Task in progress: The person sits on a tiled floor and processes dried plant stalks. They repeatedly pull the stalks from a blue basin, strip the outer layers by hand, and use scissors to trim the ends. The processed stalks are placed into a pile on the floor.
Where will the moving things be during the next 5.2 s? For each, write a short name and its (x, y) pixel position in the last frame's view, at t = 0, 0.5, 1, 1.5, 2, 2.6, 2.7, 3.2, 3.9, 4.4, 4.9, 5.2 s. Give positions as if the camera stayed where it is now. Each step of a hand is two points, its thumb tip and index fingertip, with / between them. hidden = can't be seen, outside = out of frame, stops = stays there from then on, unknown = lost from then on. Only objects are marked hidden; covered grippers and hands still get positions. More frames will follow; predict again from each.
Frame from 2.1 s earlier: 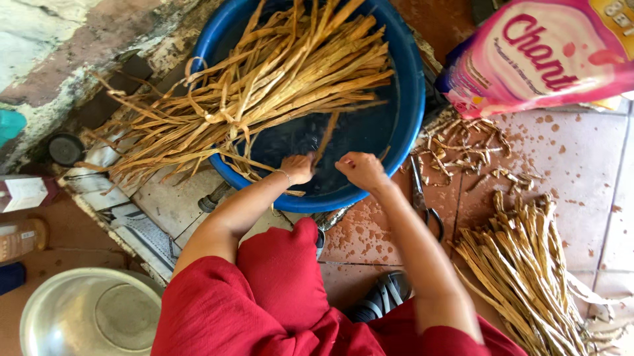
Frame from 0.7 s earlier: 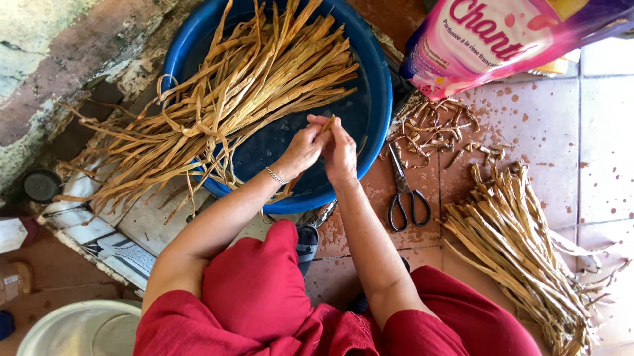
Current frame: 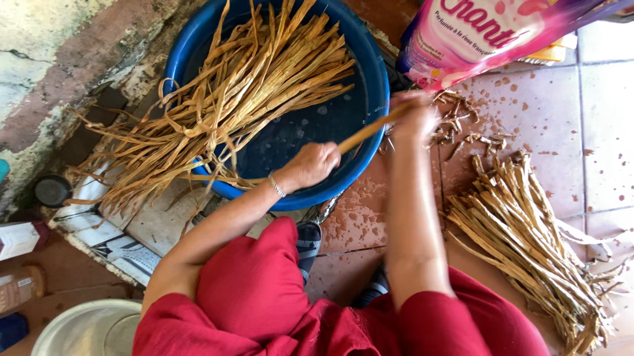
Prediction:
small bunch of dried stalks: (352, 141) (376, 142) (308, 162) (307, 167) (313, 162) (314, 170) (315, 170) (356, 150) (317, 169) (310, 182) (312, 171) (315, 164)
left hand: (337, 155)/(333, 161) (312, 160)/(308, 168) (275, 141)/(274, 128) (284, 153)/(285, 138) (296, 161)/(301, 151) (328, 135)/(329, 131) (328, 138)/(324, 134) (333, 157)/(329, 161) (255, 165)/(256, 167) (284, 143)/(288, 126) (291, 140)/(288, 136) (293, 147)/(292, 146)
right hand: (421, 91)/(415, 95) (522, 105)/(513, 104) (357, 113)/(353, 109) (334, 126)/(331, 123) (335, 110)/(336, 110) (327, 124)/(314, 127) (331, 121)/(318, 125) (433, 110)/(414, 110) (401, 111)/(382, 120) (328, 143)/(328, 136) (340, 122)/(337, 120) (348, 114)/(346, 109)

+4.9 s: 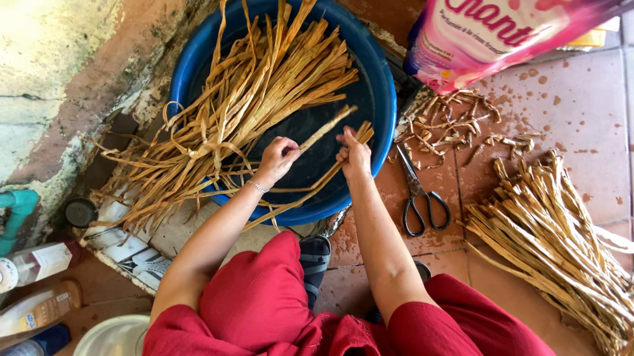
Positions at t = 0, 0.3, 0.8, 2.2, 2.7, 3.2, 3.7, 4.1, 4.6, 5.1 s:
small bunch of dried stalks: (322, 182) (323, 176) (325, 173) (372, 152) (344, 187) (326, 189) (327, 180) (328, 183) (331, 183) (363, 153)
left hand: (298, 152)/(295, 149) (300, 160)/(299, 159) (300, 172)/(302, 170) (317, 167)/(314, 176) (274, 180)/(271, 180) (307, 166)/(305, 149) (300, 162)/(303, 145) (325, 148)/(328, 146) (345, 140)/(341, 146) (348, 166)/(343, 163)
right hand: (347, 130)/(345, 128) (354, 123)/(352, 117) (356, 125)/(352, 119) (459, 105)/(451, 108) (395, 127)/(384, 136) (339, 151)/(338, 145) (348, 123)/(347, 123) (340, 130)/(344, 128) (355, 132)/(343, 131) (441, 112)/(423, 115)

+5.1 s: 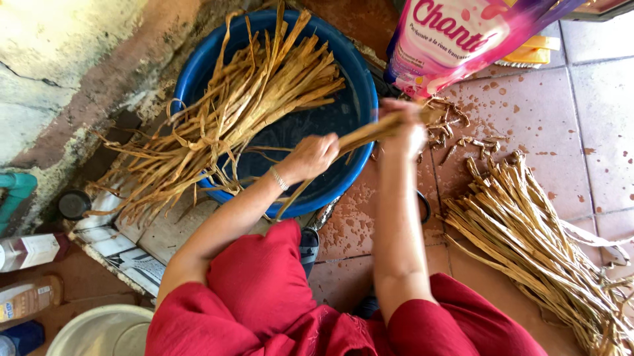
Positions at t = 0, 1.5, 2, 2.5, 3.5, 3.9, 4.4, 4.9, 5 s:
large bundle of dried stalks: (228, 121) (228, 121) (228, 121) (228, 121) (228, 121) (228, 121) (228, 121) (240, 148) (241, 150)
small bunch of dried stalks: (352, 140) (311, 186) (315, 178) (318, 166) (357, 150) (382, 142) (374, 144) (370, 151) (371, 152)
left hand: (338, 152)/(333, 150) (279, 165)/(280, 154) (294, 148)/(294, 150) (322, 141)/(324, 141) (325, 159)/(319, 161) (281, 171)/(275, 175) (260, 128)/(226, 76) (261, 145)/(265, 124) (261, 146)/(264, 131)
right hand: (417, 104)/(402, 106) (338, 140)/(338, 141) (346, 128)/(342, 127) (340, 120)/(338, 114) (435, 112)/(431, 110) (481, 112)/(475, 108) (453, 110)/(445, 108) (431, 110)/(423, 110) (432, 111)/(424, 111)

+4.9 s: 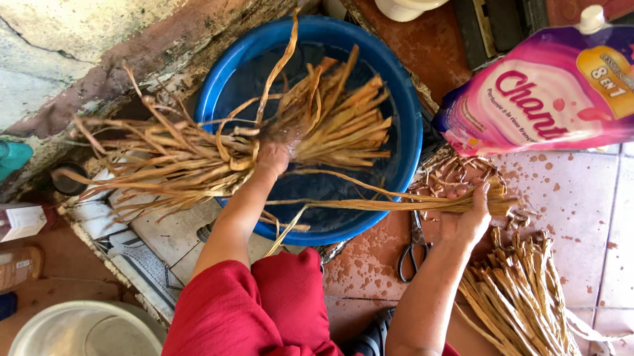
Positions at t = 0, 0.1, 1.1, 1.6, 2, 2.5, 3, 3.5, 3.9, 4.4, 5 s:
large bundle of dried stalks: (260, 148) (259, 150) (254, 124) (257, 149) (236, 116) (247, 128) (260, 117) stops
small bunch of dried stalks: (406, 204) (407, 205) (390, 207) (379, 211) (382, 208) (374, 212) (358, 215) (354, 214) (356, 208) (386, 190) (469, 183)
left hand: (282, 152)/(292, 130) (283, 153)/(289, 136) (301, 156)/(291, 90) (290, 155)/(291, 149) (287, 120)/(293, 97) (299, 131)/(303, 130) (302, 167)/(302, 151) (320, 142)/(324, 141) (368, 175)/(366, 175) (387, 188)/(378, 185) (347, 192)/(342, 193)
right hand: (487, 185)/(479, 182) (488, 186)/(480, 183) (468, 182)/(463, 180) (446, 178)/(440, 173) (464, 178)/(459, 179) (443, 180)/(439, 178) (404, 177)/(402, 177) (399, 170)/(390, 168) (386, 167)/(377, 160) (416, 165)/(408, 163) (590, 185)/(583, 183)

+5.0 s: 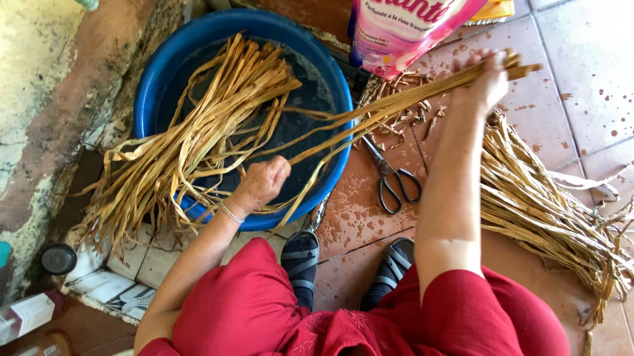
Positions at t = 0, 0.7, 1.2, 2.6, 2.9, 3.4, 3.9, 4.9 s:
small bunch of dried stalks: (386, 107) (373, 77) (328, 52) (193, 25) (182, 28) (184, 28) (208, 31) (301, 39)
black-handled scissors: (385, 169) (385, 169) (385, 169) (369, 172) (372, 172) (381, 167) (376, 158) (420, 184)
left hand: (287, 166)/(285, 169) (332, 160)/(301, 78) (351, 45)/(347, 50) (232, 19)/(240, 17) (220, 22)/(230, 20) (235, 34)/(234, 26) (251, 35)/(252, 21) (342, 54)/(343, 51)
right hand: (496, 55)/(487, 57) outside (369, 17)/outside (375, 187)/(381, 168) (377, 191)/(384, 169) (380, 176)/(366, 172) (364, 185)/(384, 150) (424, 192)/(405, 184)

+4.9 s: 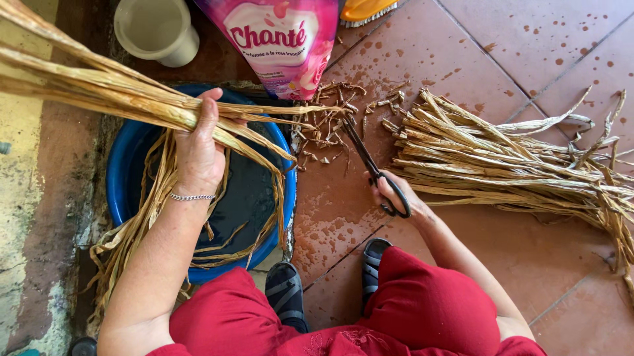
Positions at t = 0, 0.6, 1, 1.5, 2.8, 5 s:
small bunch of dried stalks: (168, 107) (146, 117) (146, 126) (114, 130) (139, 99) (129, 126)
black-handled scissors: (373, 171) (352, 174) (348, 160) (331, 182) (348, 168) (328, 197)
left hand: (209, 102)/(217, 97) (180, 105)/(193, 101) (182, 115)/(196, 113) (135, 113)/(153, 106) (157, 82)/(180, 72) (68, 105)/(82, 103)
right hand: (378, 178)/(366, 176) (371, 173)/(339, 181) (356, 157)/(336, 168) (323, 202)/(332, 175) (342, 191)/(353, 170) (323, 207)/(322, 209)

